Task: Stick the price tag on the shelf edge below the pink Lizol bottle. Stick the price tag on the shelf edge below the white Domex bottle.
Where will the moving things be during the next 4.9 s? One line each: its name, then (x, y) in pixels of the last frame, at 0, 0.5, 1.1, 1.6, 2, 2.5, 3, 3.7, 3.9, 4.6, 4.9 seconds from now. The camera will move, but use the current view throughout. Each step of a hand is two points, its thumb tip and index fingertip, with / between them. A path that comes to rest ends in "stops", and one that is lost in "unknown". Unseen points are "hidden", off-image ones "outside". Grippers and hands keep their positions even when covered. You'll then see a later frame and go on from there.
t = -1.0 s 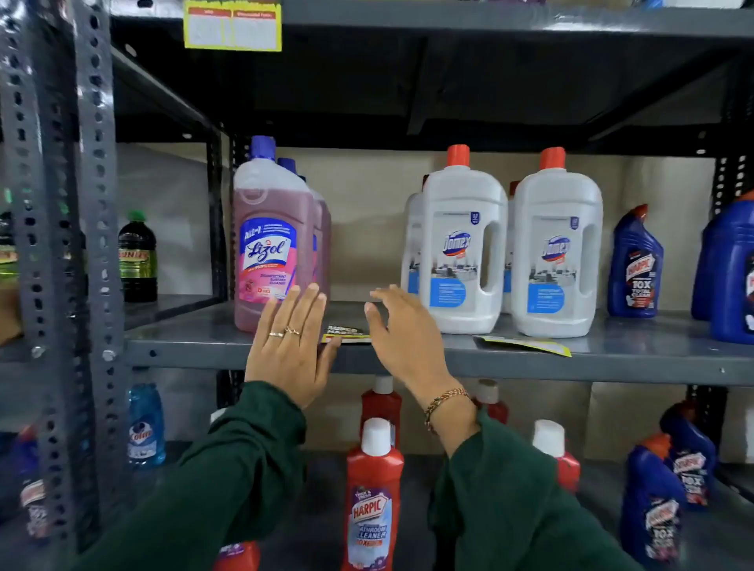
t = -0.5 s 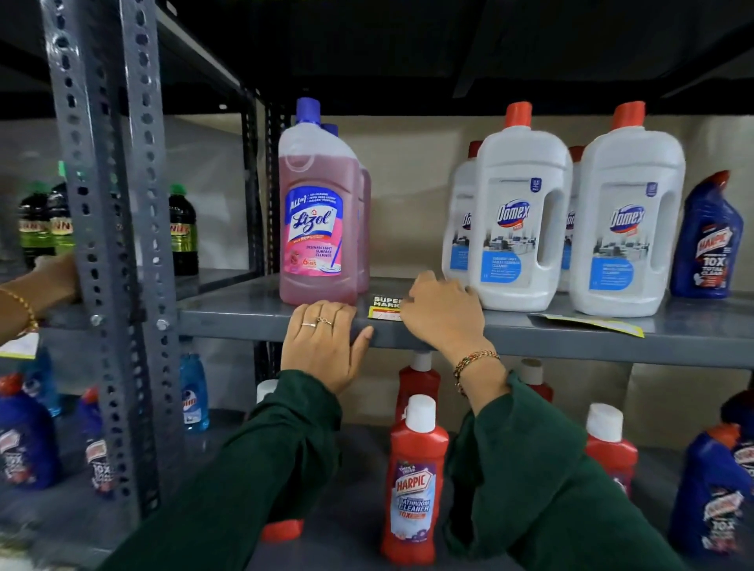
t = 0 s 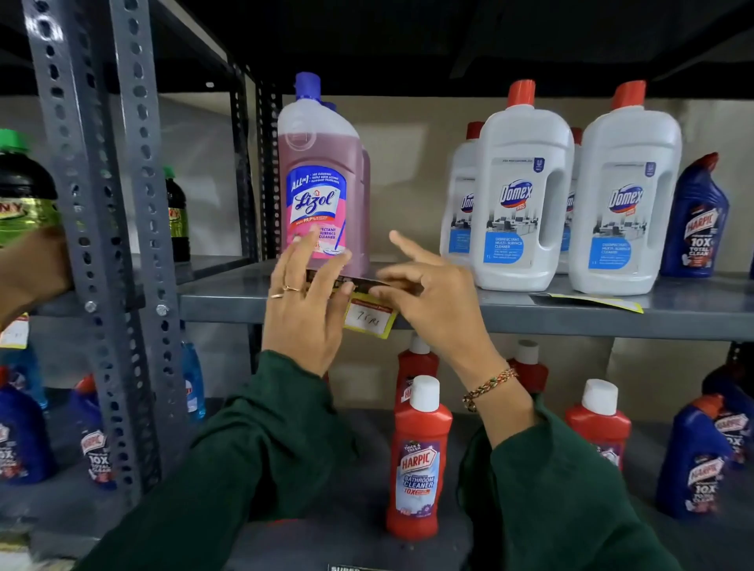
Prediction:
yellow price tag marked 150/75: (365, 312) (329, 342) (325, 343) (324, 331) (326, 329) stops
yellow price tag marked 200/160: (591, 301) (591, 301) (591, 301) (591, 301) (591, 301) (591, 301) (568, 300) (657, 358) (637, 357) (629, 346) (626, 337)
left hand: (349, 278)/(341, 250) (311, 316)/(310, 322) (311, 313)/(307, 319) (318, 295)/(316, 287) (308, 291)/(315, 289) (282, 270)/(304, 250) (543, 312)/(520, 328) (635, 326)/(601, 335) (606, 324)/(593, 331) (598, 310)/(589, 319) (600, 304)/(585, 310)
right hand: (376, 291)/(375, 266) (343, 318)/(346, 318) (342, 308)/(348, 317) (342, 300)/(359, 277) (351, 294)/(357, 301) (426, 281)/(408, 274) (590, 297)/(576, 291) (662, 323)/(652, 320) (641, 326)/(640, 328) (633, 310)/(640, 322) (626, 306)/(638, 313)

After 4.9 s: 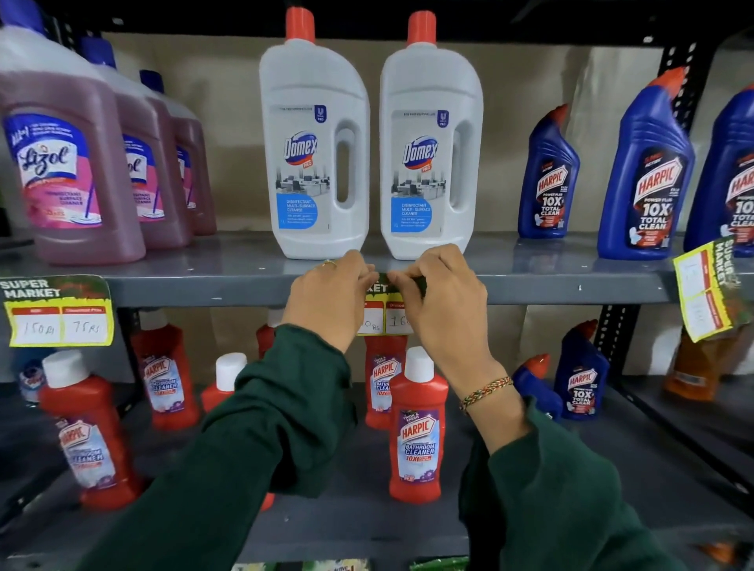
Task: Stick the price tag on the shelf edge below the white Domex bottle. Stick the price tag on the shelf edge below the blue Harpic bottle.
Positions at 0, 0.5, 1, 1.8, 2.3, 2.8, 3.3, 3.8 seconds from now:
yellow price tag marked 120/100: (708, 290) (708, 290) (708, 290) (702, 283) (723, 323) (709, 329) (713, 306) (706, 306)
left hand: (372, 271)/(359, 278) (336, 280)/(339, 283) (339, 265)/(337, 269) (639, 280)/(592, 288) (701, 297)/(672, 305) (682, 291)/(662, 297) (703, 267)/(680, 263) (682, 269)/(668, 261)
right hand: (394, 272)/(411, 279) (413, 272)/(421, 279) (431, 270)/(427, 267) (729, 287)/(735, 274) (744, 295)/(738, 295) (723, 297)/(727, 295) (727, 278)/(744, 254) (741, 269)/(730, 264)

